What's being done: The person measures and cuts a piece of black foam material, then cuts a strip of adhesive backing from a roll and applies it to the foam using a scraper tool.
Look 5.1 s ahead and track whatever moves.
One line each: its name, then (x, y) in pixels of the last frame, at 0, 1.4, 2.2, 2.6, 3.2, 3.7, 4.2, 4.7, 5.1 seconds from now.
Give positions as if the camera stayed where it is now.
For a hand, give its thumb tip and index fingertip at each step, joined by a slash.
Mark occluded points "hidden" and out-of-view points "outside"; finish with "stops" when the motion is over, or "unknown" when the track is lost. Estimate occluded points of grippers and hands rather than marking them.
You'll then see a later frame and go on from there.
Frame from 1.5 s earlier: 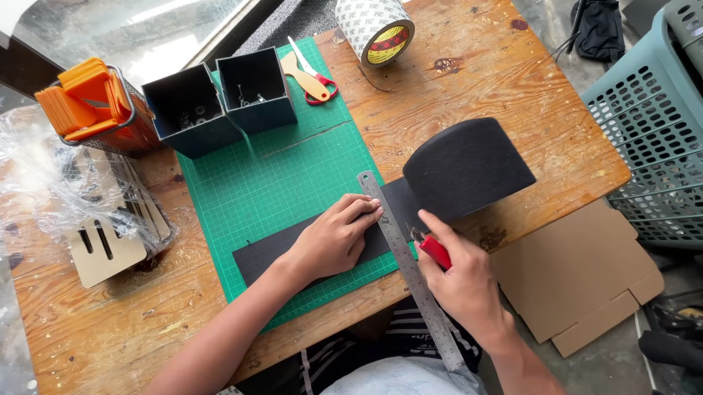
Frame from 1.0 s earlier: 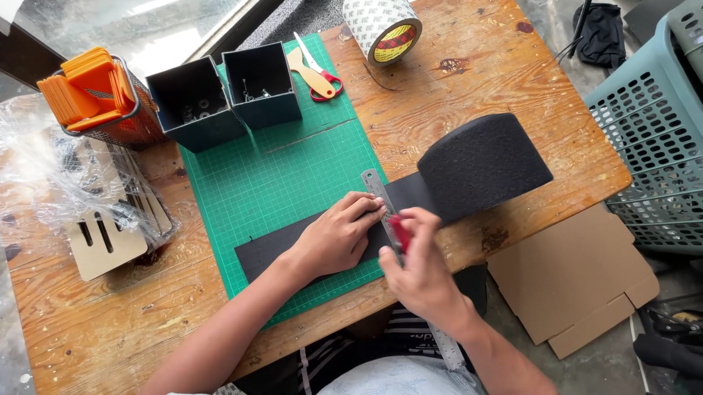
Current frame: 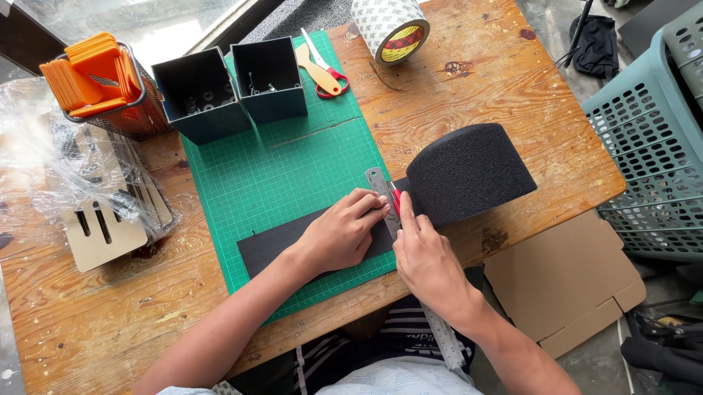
red utility knife: (398, 204) (415, 243) (392, 205) (423, 271) (435, 179) (369, 69) (360, 93) stops
steel ruler: (412, 267) (411, 270) (411, 268) (413, 274) (412, 276) (411, 273) (408, 269) (464, 258) (380, 69)
left hand: (366, 229)/(385, 213) (364, 231)/(388, 211) (363, 231)/(385, 215) (364, 230)/(386, 211) (362, 232)/(384, 213) (361, 232)/(380, 215) (360, 228)/(384, 210) (367, 225)/(365, 196) (362, 230)/(373, 198)
right hand: (404, 233)/(402, 191) (416, 276)/(422, 226) (401, 236)/(400, 193) (429, 310)/(430, 260) (431, 189)/(464, 188) (369, 102)/(385, 74) (395, 282)/(420, 236) (513, 327)/(494, 303) (409, 105)/(429, 84)

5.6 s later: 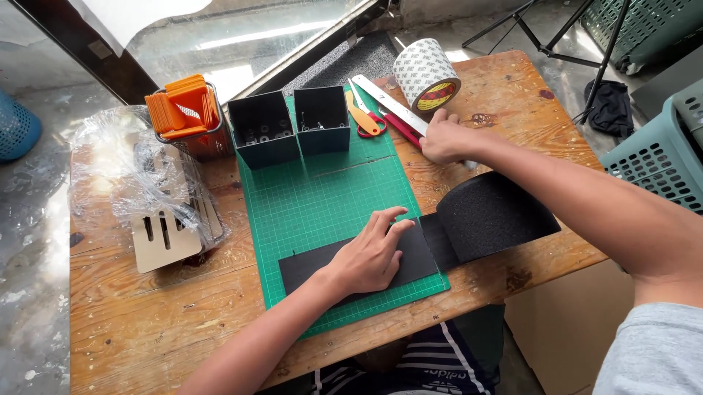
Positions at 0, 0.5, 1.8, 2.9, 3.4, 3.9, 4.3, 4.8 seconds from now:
black foam roll: (495, 216) (495, 216) (495, 216) (495, 216) (518, 215) (500, 148) (455, 125) (455, 129)
left hand: (394, 256)/(410, 226) (395, 259)/(411, 228) (393, 258)/(410, 228) (394, 259)/(411, 231) (396, 257)/(410, 241) (399, 256)/(413, 239) (399, 257)/(413, 240) (396, 259)/(417, 233)
right hand: (419, 142)/(443, 125) (408, 145)/(429, 138) (407, 139)/(430, 146) (414, 140)/(434, 136) (488, 248)/(515, 180) (470, 164)/(499, 101) (421, 138)/(450, 74) (488, 159)/(505, 151)

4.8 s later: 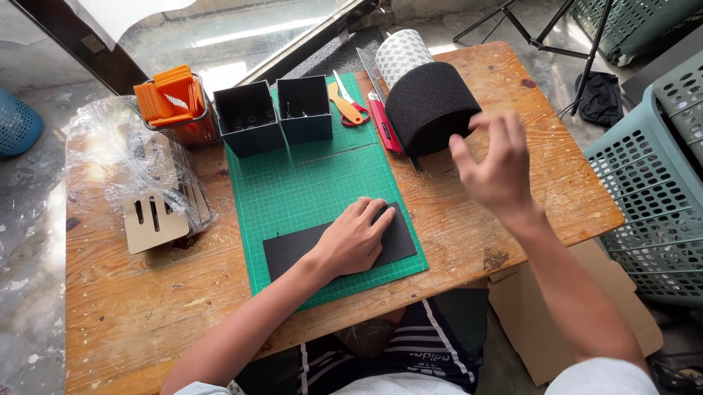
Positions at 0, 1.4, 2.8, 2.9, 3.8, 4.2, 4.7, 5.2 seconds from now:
black foam strip: (338, 244) (303, 170) stops
white patterned adhesive tape roll: (403, 54) (387, 64) (379, 244) (378, 249) (386, 242) (377, 244) stops
left hand: (374, 238)/(392, 212) (346, 232)/(354, 225) (359, 257)/(339, 243) (360, 264)/(343, 251) (379, 261)/(354, 249) (363, 265)/(347, 252) (346, 262)/(344, 261) (362, 246)/(351, 258)
right hand: (455, 138)/(470, 129) (369, 45)/(399, 20) (391, 236)/(384, 201) (385, 238)/(375, 212) (407, 229)/(405, 203) (393, 235)/(397, 207) (404, 230)/(400, 201) (379, 244)/(382, 234)

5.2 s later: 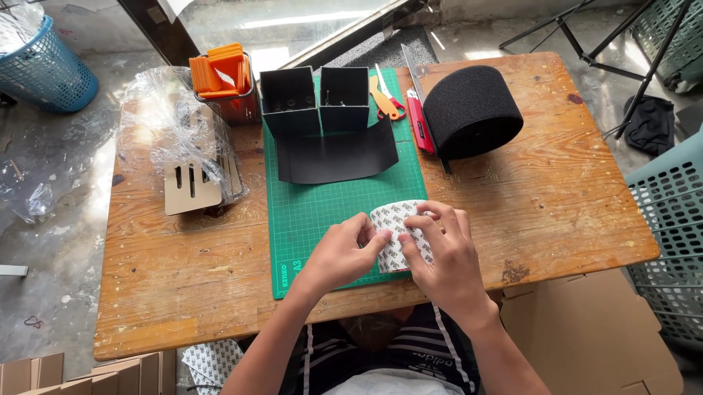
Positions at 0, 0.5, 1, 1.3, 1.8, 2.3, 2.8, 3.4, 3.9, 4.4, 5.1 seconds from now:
white patterned adhesive tape roll: (403, 234) (446, 228) (474, 223) (478, 207) (478, 206) (478, 207) (476, 208) (476, 209) (473, 209) (474, 213) (476, 218)
left hand: (384, 236)/(372, 247) (341, 245)/(333, 260) (315, 240)/(310, 250) (299, 239)/(292, 247) (287, 248)/(281, 245) (302, 262)/(295, 241) (297, 263)/(293, 239) (293, 263)/(289, 239) (293, 263)/(288, 241) (294, 264)/(289, 243) (294, 268)/(289, 246)
right hand: (401, 237)/(406, 227) (466, 229)/(487, 206) (474, 232)/(510, 208) (493, 211)/(508, 195) (459, 227)/(510, 192) (461, 224)/(515, 192) (460, 227)/(513, 196) (462, 228)/(515, 197) (460, 229)/(510, 196) (461, 232)/(512, 202) (464, 237)/(514, 208)

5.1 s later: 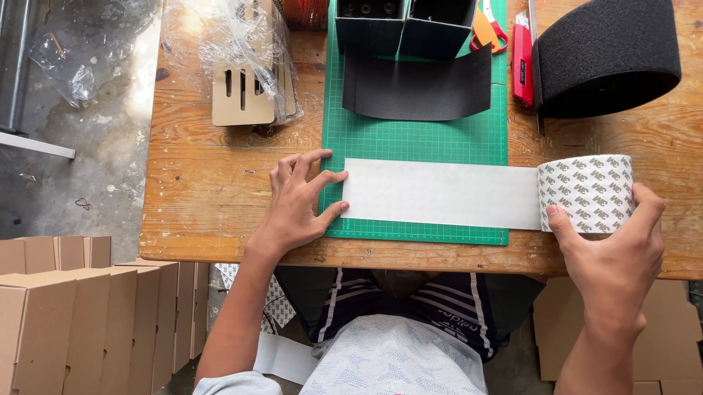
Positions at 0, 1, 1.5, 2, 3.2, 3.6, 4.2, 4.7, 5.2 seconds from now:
white patterned adhesive tape roll: (585, 194) (622, 183) (649, 185) (646, 182) (638, 185) (645, 184) (646, 184) (642, 186) (633, 183)
right hand: (552, 211)/(636, 191) (617, 200)/(667, 175) (613, 202)/(696, 179) (602, 202)/(686, 177) (600, 203)/(679, 181) (602, 202)/(685, 180) (603, 202)/(686, 179) (597, 201)/(686, 173) (587, 190)/(680, 156)

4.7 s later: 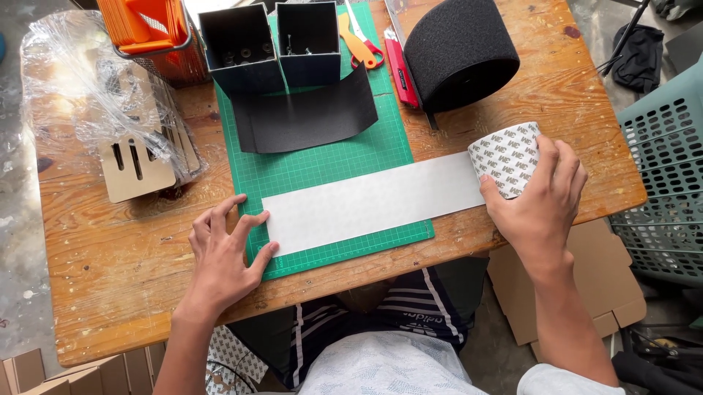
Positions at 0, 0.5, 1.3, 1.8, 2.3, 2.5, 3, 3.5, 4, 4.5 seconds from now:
white patterned adhesive tape roll: (507, 160) (500, 159) (498, 158) (498, 162) (493, 164) (488, 163) (481, 165) (467, 169) (454, 178) (454, 178)
right hand: (487, 179)/(540, 140) (476, 172)/(531, 127) (475, 175)/(526, 129) (472, 176)/(524, 130) (469, 175)/(518, 131) (468, 174)/(516, 130) (458, 175)/(504, 128) (447, 177)/(490, 127) (416, 108)/(434, 86) (380, 35)/(374, 39)

